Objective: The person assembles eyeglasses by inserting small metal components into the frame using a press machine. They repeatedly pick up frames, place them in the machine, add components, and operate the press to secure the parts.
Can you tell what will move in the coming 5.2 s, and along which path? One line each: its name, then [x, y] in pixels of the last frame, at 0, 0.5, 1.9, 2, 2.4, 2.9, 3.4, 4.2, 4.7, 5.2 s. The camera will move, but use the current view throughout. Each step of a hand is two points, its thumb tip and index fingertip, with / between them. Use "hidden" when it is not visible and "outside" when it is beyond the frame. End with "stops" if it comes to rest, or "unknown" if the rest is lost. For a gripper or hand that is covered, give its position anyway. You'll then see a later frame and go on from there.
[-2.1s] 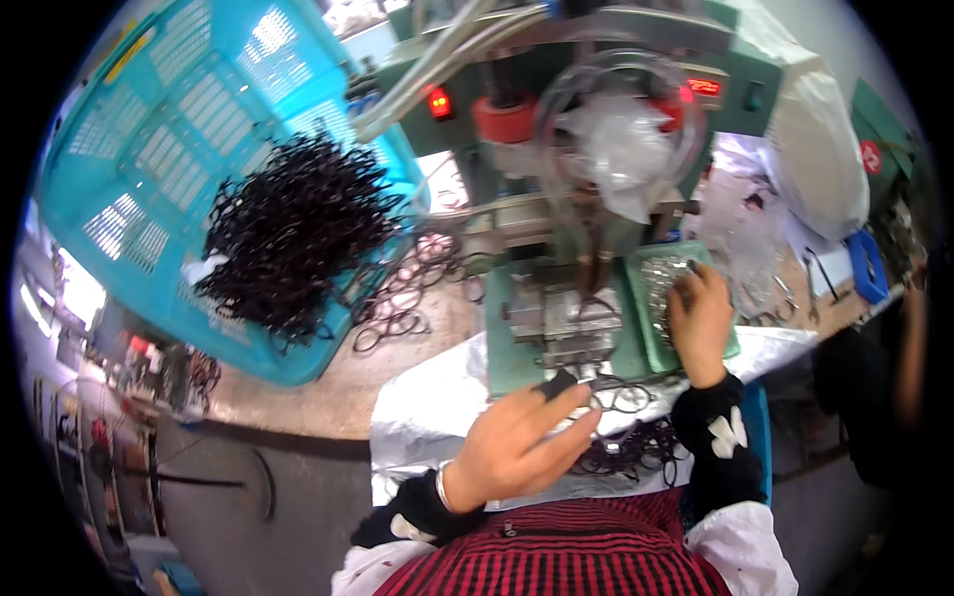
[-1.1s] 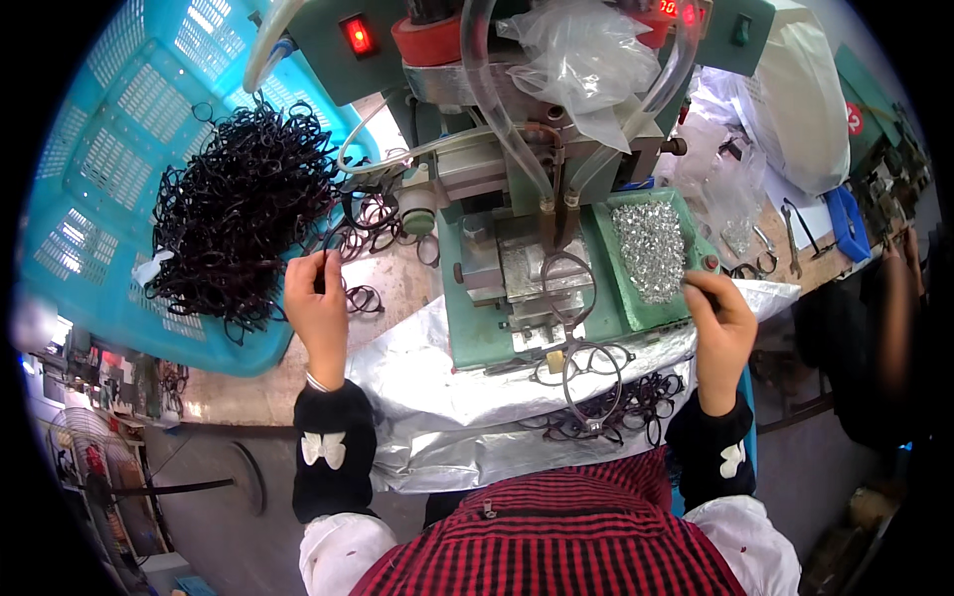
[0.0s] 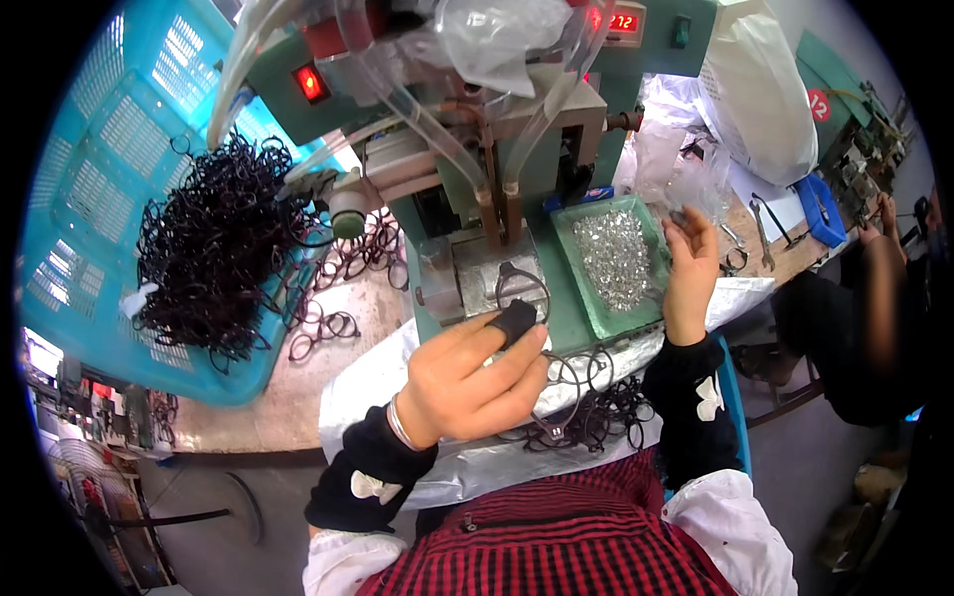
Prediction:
dark round eyeglass frame: hidden hidden [363, 327] [364, 357] [407, 364] [301, 235] [528, 372] [534, 350] stops
left hand: [526, 369]/[532, 361] [484, 422]/[490, 409] [343, 324]/[379, 320] [344, 361]/[396, 351] [380, 360]/[417, 331] [309, 253]/[302, 210] [516, 341]/[548, 354] [514, 363]/[500, 349] [559, 332]/[556, 321] [319, 350]/[315, 341]
right hand: [669, 232]/[678, 208] [671, 257]/[675, 252] [517, 263]/[528, 219] [513, 262]/[524, 216] [524, 255]/[529, 222] [508, 265]/[520, 217] [598, 241]/[605, 201] [700, 259]/[682, 269] [652, 286]/[626, 299] [596, 259]/[595, 247]

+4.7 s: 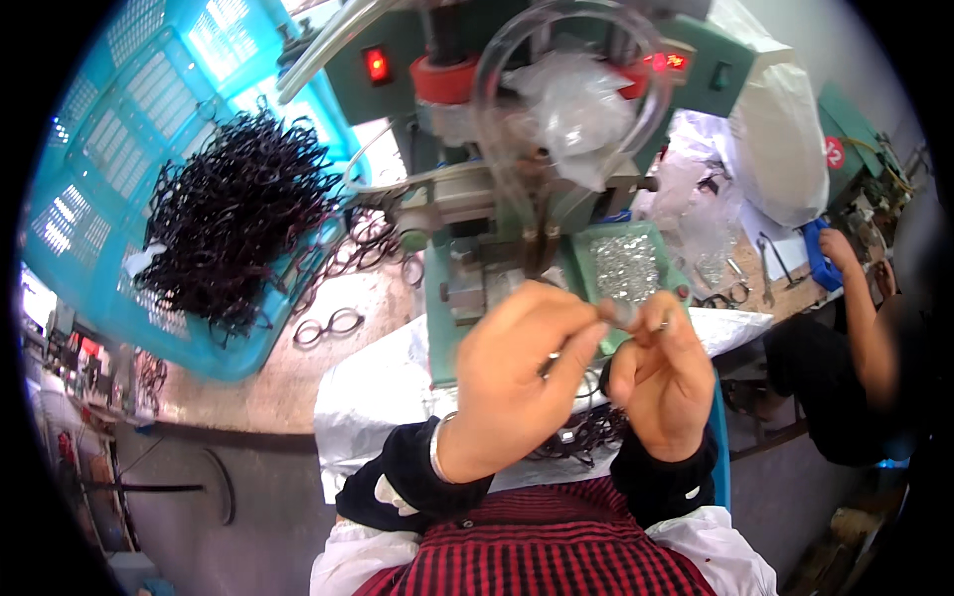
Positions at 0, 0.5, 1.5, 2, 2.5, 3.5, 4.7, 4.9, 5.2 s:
dark round eyeglass frame: [326, 326] [324, 324] [525, 389] [558, 354] [560, 355] [560, 355] hidden hidden hidden
dark round eyeglass frame: hidden hidden hidden hidden hidden [366, 305] [558, 355] stops
left hand: [593, 340]/[594, 328] [324, 331]/[322, 322] [493, 345]/[526, 347] [543, 329]/[572, 351] [352, 279]/[352, 274] [355, 301]/[367, 308] [500, 366]/[521, 380] [290, 372]/[298, 367] [280, 342]/[276, 338]
right hand: [678, 309]/[654, 317] [619, 279]/[619, 268] [594, 291]/[602, 254] [613, 285]/[616, 272] [665, 260]/[662, 253] [557, 270]/[574, 229] [603, 254]/[607, 249] [662, 275]/[661, 267] [635, 267]/[636, 255]

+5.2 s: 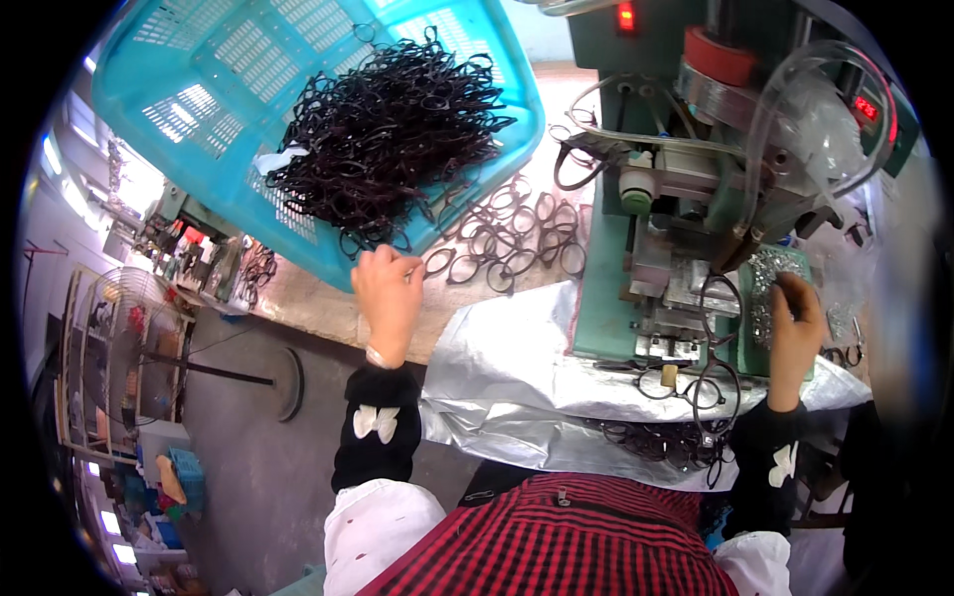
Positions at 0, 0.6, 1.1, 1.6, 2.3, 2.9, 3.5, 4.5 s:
dark round eyeglass frame: [420, 268] [486, 223] [538, 242] [720, 355] [720, 353] [720, 353] [720, 353] hidden
dark round eyeglass frame: hidden hidden hidden hidden hidden [445, 231] [531, 256] [694, 357]
left hand: [415, 270]/[411, 266] [487, 254]/[488, 244] [534, 268]/[518, 251] [697, 376]/[708, 373] [400, 259]/[400, 245] [435, 221]/[446, 223] [527, 270]/[513, 256] [560, 369]/[568, 362]
right hand: [780, 292]/[784, 280] [758, 291]/[764, 270] [727, 268]/[747, 231] [776, 312]/[783, 300] [787, 303]/[791, 296] [796, 358]/[801, 346] [723, 271]/[743, 236] [784, 303]/[785, 292]

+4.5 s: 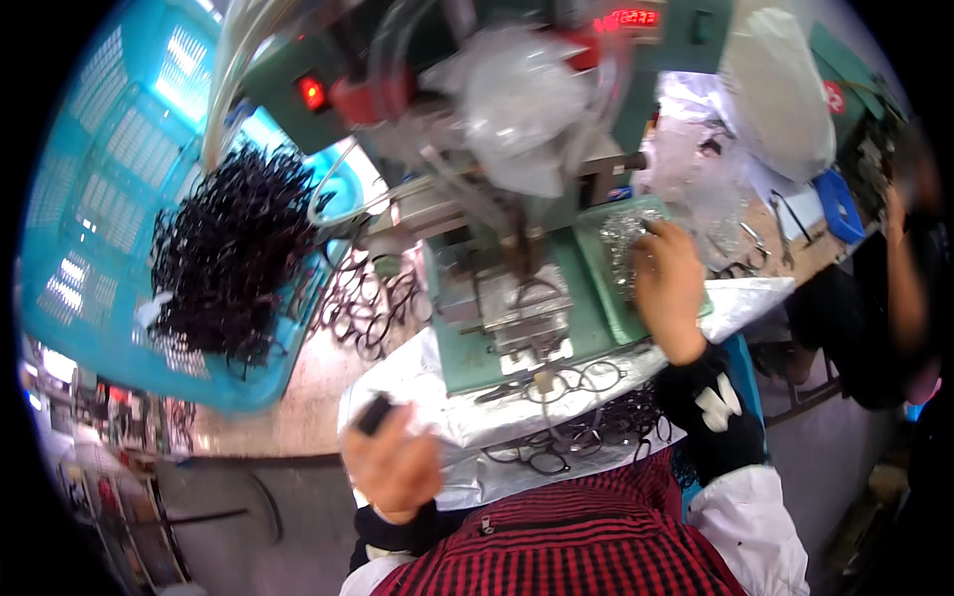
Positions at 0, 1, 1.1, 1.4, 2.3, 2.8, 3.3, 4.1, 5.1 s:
dark round eyeglass frame: hidden [381, 378] [386, 373] [347, 334] [329, 253] [358, 231] [548, 363] [556, 361] [556, 361]
left hand: [424, 422]/[422, 415] [384, 360]/[378, 368] [386, 356]/[381, 364] [335, 342]/[328, 329] [337, 289]/[321, 254] [337, 251]/[328, 231] [524, 379]/[528, 373] [242, 307]/[242, 296] [324, 316]/[325, 317]
right hand: [650, 254]/[646, 244] [588, 271]/[593, 251] [570, 267]/[577, 241] [543, 270]/[561, 225] [540, 284]/[550, 239] [525, 273]/[546, 218] [640, 258]/[645, 211] [660, 243]/[659, 233] [550, 265]/[556, 230]

